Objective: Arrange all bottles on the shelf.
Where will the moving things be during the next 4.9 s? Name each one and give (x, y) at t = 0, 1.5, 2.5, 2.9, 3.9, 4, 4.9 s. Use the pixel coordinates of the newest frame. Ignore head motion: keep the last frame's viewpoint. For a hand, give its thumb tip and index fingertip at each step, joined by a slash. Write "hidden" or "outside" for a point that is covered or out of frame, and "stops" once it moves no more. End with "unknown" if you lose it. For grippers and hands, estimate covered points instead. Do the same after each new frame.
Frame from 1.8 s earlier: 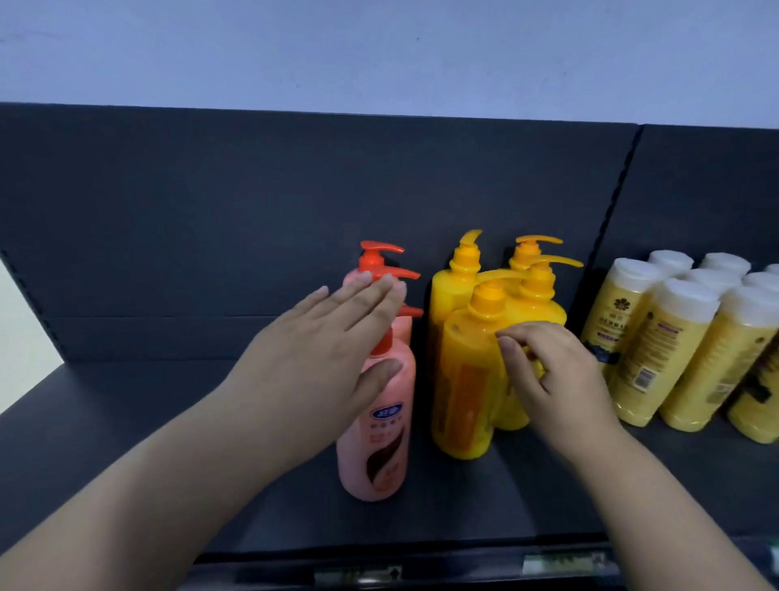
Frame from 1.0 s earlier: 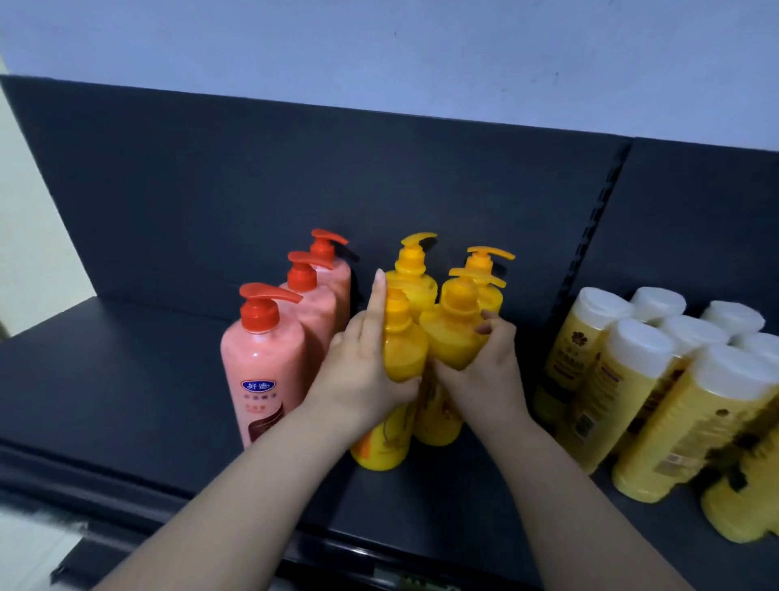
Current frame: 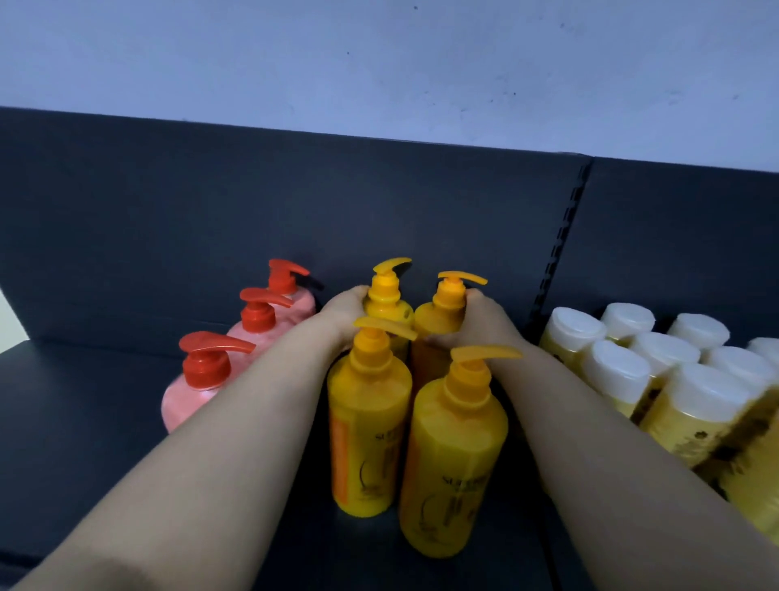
yellow pump bottle: (368, 426) (385, 431) (406, 395) (407, 397) (397, 382) stops
yellow pump bottle: (452, 461) (470, 464) (472, 403) (474, 406) (491, 405) stops
yellow pump bottle: (386, 311) (412, 312) stops
yellow pump bottle: (439, 327) (470, 320) stops
left hand: (401, 328)/(385, 298) (427, 426)/(382, 339) (429, 397)/(384, 305) (428, 397)/(380, 311) (504, 508)/(520, 420) (532, 505)/(548, 414) (747, 531)/(737, 449)
right hand: (421, 340)/(456, 299) (440, 454)/(505, 369) (447, 384)/(507, 325) (448, 388)/(512, 325) (502, 535)/(547, 439) (534, 543)/(574, 441) outside/(766, 450)

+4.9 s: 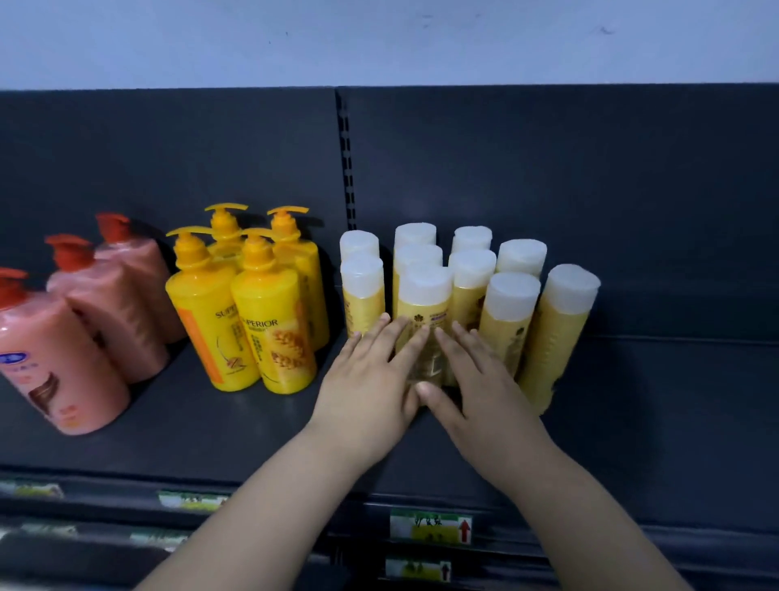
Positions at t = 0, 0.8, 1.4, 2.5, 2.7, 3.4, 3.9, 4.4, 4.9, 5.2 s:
white-capped yellow bottle: (358, 250) (358, 250) (358, 250) (361, 284) (364, 292) (361, 293) (365, 289) (390, 267) (391, 256) (393, 246)
white-capped yellow bottle: (364, 302) (371, 325) (378, 332) (388, 357) stops
white-capped yellow bottle: (414, 239) (414, 239) (414, 239) (414, 239) (414, 239) (406, 246) (436, 232) (444, 236) (438, 228) (431, 221)
white-capped yellow bottle: (417, 261) (417, 261) (417, 261) (417, 261) (417, 261) (417, 261) (417, 261) (417, 261) (417, 261) (425, 280)
white-capped yellow bottle: (422, 327) (428, 352) (437, 372) (441, 380) (430, 380) (434, 375) stops
left hand: (418, 381)/(424, 322) (377, 296)/(381, 252) (387, 296)/(389, 258) (361, 227)/(372, 207) (359, 246)/(375, 210) (349, 254)/(354, 241) (361, 268)/(375, 226) (397, 247)/(407, 229) (400, 228)/(409, 219) (433, 276)/(445, 243)
right hand: (417, 380)/(431, 318) (386, 298)/(409, 258) (407, 321)/(380, 281) (432, 317)/(400, 270) (401, 348)/(382, 285) (418, 247)/(406, 230) (432, 235)/(446, 216) (445, 250)/(457, 233) (452, 234)/(446, 224) (465, 278)/(449, 251)

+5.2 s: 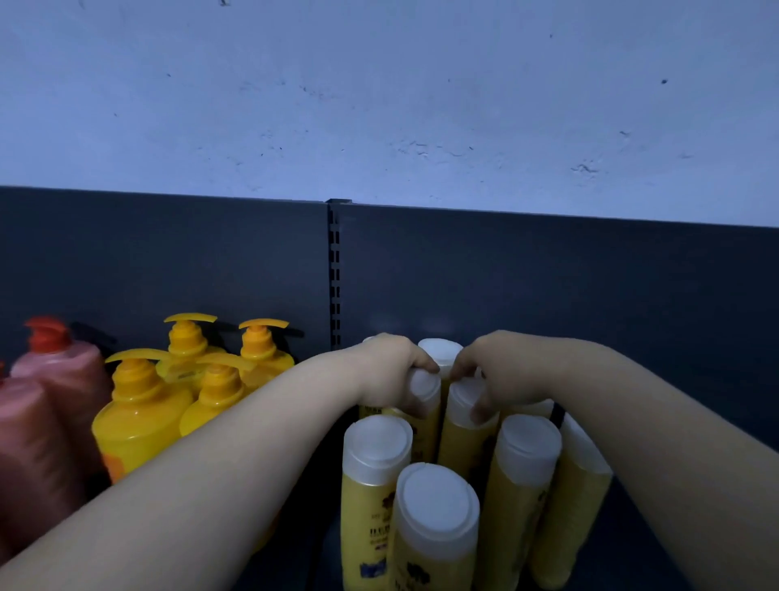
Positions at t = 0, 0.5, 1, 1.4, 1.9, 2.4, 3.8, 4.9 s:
white-capped yellow bottle: (383, 369) (391, 352) (391, 352) (391, 352) (402, 354) (394, 356) stops
white-capped yellow bottle: (371, 506) (371, 506) (371, 506) (371, 506) (371, 506) (371, 506) (367, 509) (386, 480)
white-capped yellow bottle: (420, 412) (377, 397) (394, 395) (390, 398) (390, 398) (399, 398) (376, 376) (376, 376)
white-capped yellow bottle: (433, 546) (433, 546) (433, 546) (433, 546) (433, 546) (433, 546) (444, 483) (441, 479)
white-capped yellow bottle: (467, 429) (449, 419) (446, 417) (452, 417) (452, 417) (448, 414) (441, 378) (441, 378)
left hand: (431, 411)/(442, 367) (388, 406)/(397, 358) (408, 399)/(401, 351) (388, 350)/(388, 337) (402, 348)/(392, 335) (412, 400)/(406, 357) (371, 459)/(400, 391) (386, 429)/(407, 356)
right hand: (469, 418)/(447, 378) (447, 417)/(457, 389) (438, 402)/(440, 367) (413, 357)/(446, 346) (425, 363)/(447, 340) (447, 414)/(445, 355) (448, 459)/(449, 423) (447, 427)/(425, 368)

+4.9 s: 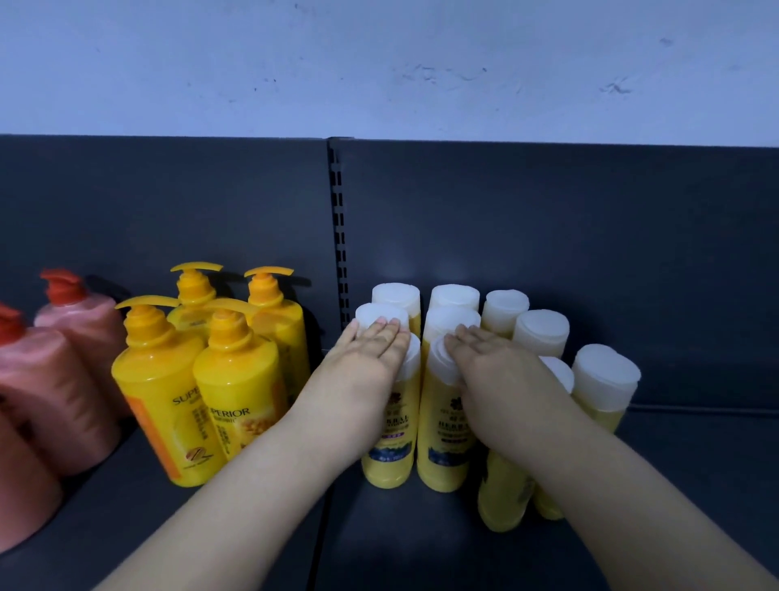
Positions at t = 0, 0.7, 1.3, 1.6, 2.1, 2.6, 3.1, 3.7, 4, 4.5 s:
white-capped yellow bottle: (392, 417) (400, 367) stops
white-capped yellow bottle: (447, 417) (465, 361) stops
white-capped yellow bottle: (503, 314) (503, 314) (503, 314) (503, 314) (503, 314) (503, 314) (503, 314) (503, 314) (503, 358) (505, 364)
white-capped yellow bottle: (539, 335) (539, 335) (539, 335) (539, 335) (539, 335) (539, 335) (539, 335) (527, 393) (538, 395) (548, 399)
white-capped yellow bottle: (517, 463) (532, 455) (536, 460) (558, 493) (550, 520) (416, 498) (403, 469) (398, 400) stops
white-capped yellow bottle: (596, 402) (594, 441) (609, 449) (608, 452) (590, 465) (473, 505) (460, 461) (464, 467) stops
left hand: (392, 371)/(413, 299) (576, 389)/(579, 331) (550, 415)/(588, 354) (631, 423)/(574, 384) (610, 490)/(588, 404) (458, 486)/(447, 390) (429, 434)/(414, 370) (501, 325)/(510, 301) (529, 323)/(528, 299) (536, 318)/(535, 299)
right hand: (453, 368)/(431, 311) (593, 382)/(572, 331) (589, 376)/(601, 342) (591, 373)/(599, 346) (569, 428)/(578, 369) (455, 450)/(461, 394) (464, 393)/(459, 371) (523, 337)/(532, 302) (524, 344)/(555, 324) (536, 353)/(565, 325)

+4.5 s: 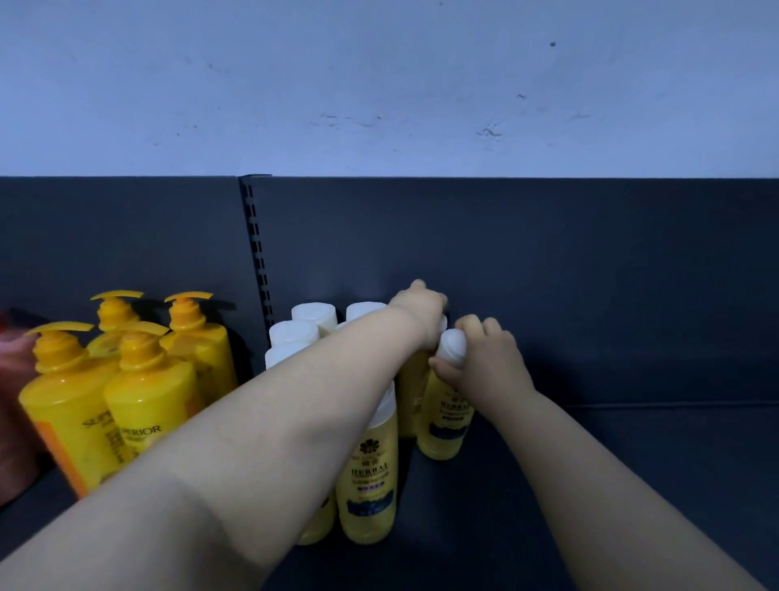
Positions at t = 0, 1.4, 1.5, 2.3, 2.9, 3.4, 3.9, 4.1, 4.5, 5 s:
white-capped yellow bottle: (293, 334) (293, 334) (293, 334) (293, 334) (293, 334) (293, 334) (297, 335) (295, 338) (301, 340) (315, 335)
white-capped yellow bottle: (416, 372) (423, 453) (421, 454) (423, 507) (286, 520) (287, 510) stops
white-capped yellow bottle: (448, 400) (511, 456) (511, 457) (486, 492) (358, 530) (360, 511) (368, 506) stops
left hand: (436, 327)/(439, 311) (491, 374)/(434, 357) (483, 413)/(461, 358) (479, 479)/(472, 378) (296, 529)/(300, 425) (258, 436)/(281, 395) (289, 326)/(302, 319) (321, 333)/(289, 329) (330, 330)/(296, 325) (315, 316)/(286, 327)
right hand: (432, 357)/(458, 332) (485, 379)/(511, 334) (490, 380)/(511, 332) (456, 429)/(459, 393) (322, 444)/(326, 430) (347, 417)/(338, 415) (323, 320)/(363, 322) (326, 331)/(355, 325) (340, 332)/(367, 318) (364, 324)/(387, 329)

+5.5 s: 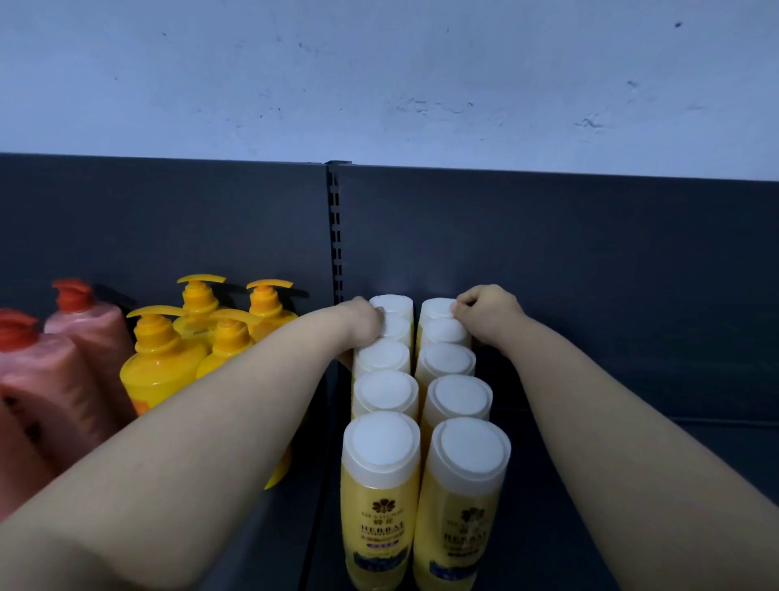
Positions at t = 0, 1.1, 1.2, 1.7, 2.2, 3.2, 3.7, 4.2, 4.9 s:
white-capped yellow bottle: (381, 358) (381, 358) (381, 358) (381, 358) (385, 357) (399, 366) stops
white-capped yellow bottle: (446, 362) (446, 362) (446, 362) (446, 362) (440, 368) (464, 383) stops
white-capped yellow bottle: (379, 504) (379, 504) (379, 504) (379, 504) (379, 504) (379, 504) (379, 504) (393, 507) (401, 514)
white-capped yellow bottle: (458, 509) (458, 509) (458, 509) (458, 509) (458, 509) (458, 509) (458, 509) (468, 517) (473, 516)
white-capped yellow bottle: (385, 394) (385, 394) (385, 394) (385, 394) (385, 394) (394, 394) (396, 398) stops
white-capped yellow bottle: (458, 398) (458, 398) (458, 398) (458, 398) (458, 398) (462, 401) (467, 408) stops
left hand: (378, 306)/(363, 316) (385, 306)/(372, 328) (386, 302)/(370, 315) (385, 301)/(386, 292) (393, 350)/(366, 367) (398, 373)/(374, 385) (383, 373)/(367, 382) (376, 469)/(399, 412) (406, 507)/(428, 413)
right hand: (456, 303)/(459, 308) (447, 306)/(468, 328) (450, 307)/(468, 333) (450, 299)/(471, 313) (402, 356)/(448, 350) (442, 394)/(481, 388) (459, 385)/(480, 373) (460, 500)/(450, 437) (476, 501)/(462, 432)

